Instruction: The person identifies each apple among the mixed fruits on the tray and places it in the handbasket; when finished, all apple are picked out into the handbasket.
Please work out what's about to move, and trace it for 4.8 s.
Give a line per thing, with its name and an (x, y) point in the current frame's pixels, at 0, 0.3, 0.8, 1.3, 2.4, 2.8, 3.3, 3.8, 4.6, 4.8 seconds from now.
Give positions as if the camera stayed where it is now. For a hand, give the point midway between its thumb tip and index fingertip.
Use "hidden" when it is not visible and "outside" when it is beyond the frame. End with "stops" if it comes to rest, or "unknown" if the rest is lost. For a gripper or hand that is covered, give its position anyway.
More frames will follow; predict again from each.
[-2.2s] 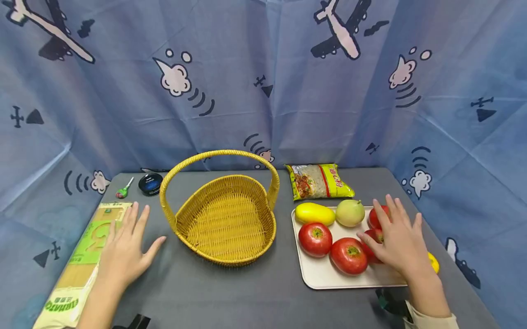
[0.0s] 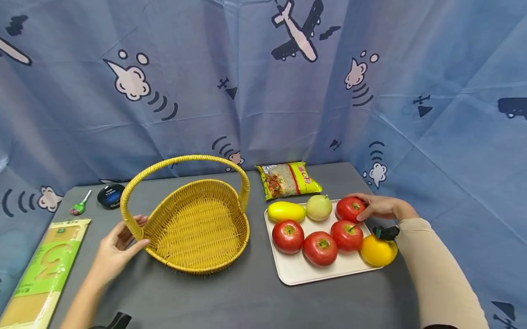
red apple: (351, 209) (352, 206) (351, 194) (321, 204) (203, 209) (188, 202) (187, 207) stops
right hand: (359, 208) (361, 204) (360, 192) (331, 201) (214, 204) (198, 197) (197, 202) (197, 205) (201, 198) (206, 201)

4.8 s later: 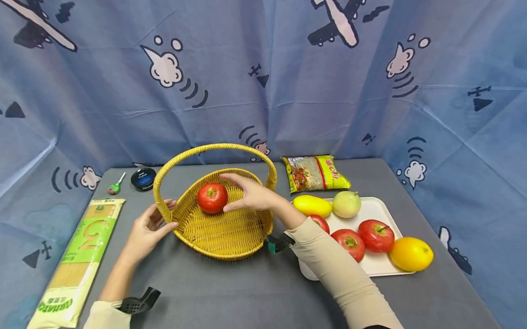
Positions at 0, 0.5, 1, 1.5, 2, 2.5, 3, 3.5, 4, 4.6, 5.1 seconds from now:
red apple: (376, 236) (376, 236) (376, 236) (376, 236) (376, 236) (375, 236) (375, 232) (369, 213) (315, 216) (251, 209) (236, 196)
right hand: (232, 192) (284, 214) (351, 219) (390, 218) (386, 226) (382, 229) (381, 228) (374, 210) (322, 211) (259, 204) (244, 191)

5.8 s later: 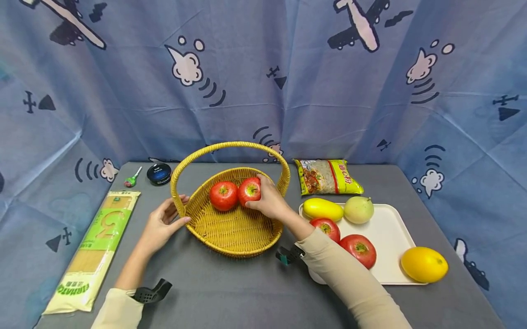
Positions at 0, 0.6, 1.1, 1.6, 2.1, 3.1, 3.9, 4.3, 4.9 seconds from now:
red apple: (359, 250) (359, 250) (359, 250) (359, 250) (359, 250) (359, 250) (357, 252) (362, 247) (341, 232)
right hand: (260, 187) (257, 186) (258, 184) (263, 190) (300, 210) (372, 242) (365, 247) (370, 243) (351, 229)

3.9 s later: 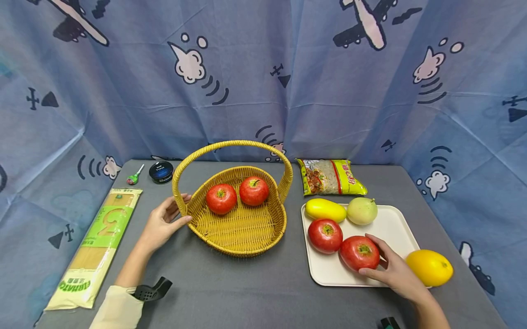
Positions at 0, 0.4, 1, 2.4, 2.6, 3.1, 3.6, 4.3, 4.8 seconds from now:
red apple: (360, 254) (366, 249) (344, 234) (230, 223) (225, 228) stops
right hand: (368, 249) (374, 245) (355, 231) (240, 221) (234, 224) (234, 226) (238, 224) (262, 216) (323, 213)

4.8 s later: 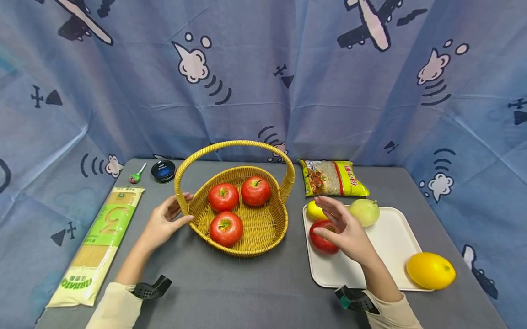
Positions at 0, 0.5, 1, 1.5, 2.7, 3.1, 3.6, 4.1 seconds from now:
red apple: (324, 237) (324, 237) (327, 236) (328, 235) (267, 218) (262, 220) (261, 226) (260, 227)
right hand: (325, 214) (341, 231) (338, 234) (339, 232) (278, 215) (271, 216) (269, 223) (268, 225)

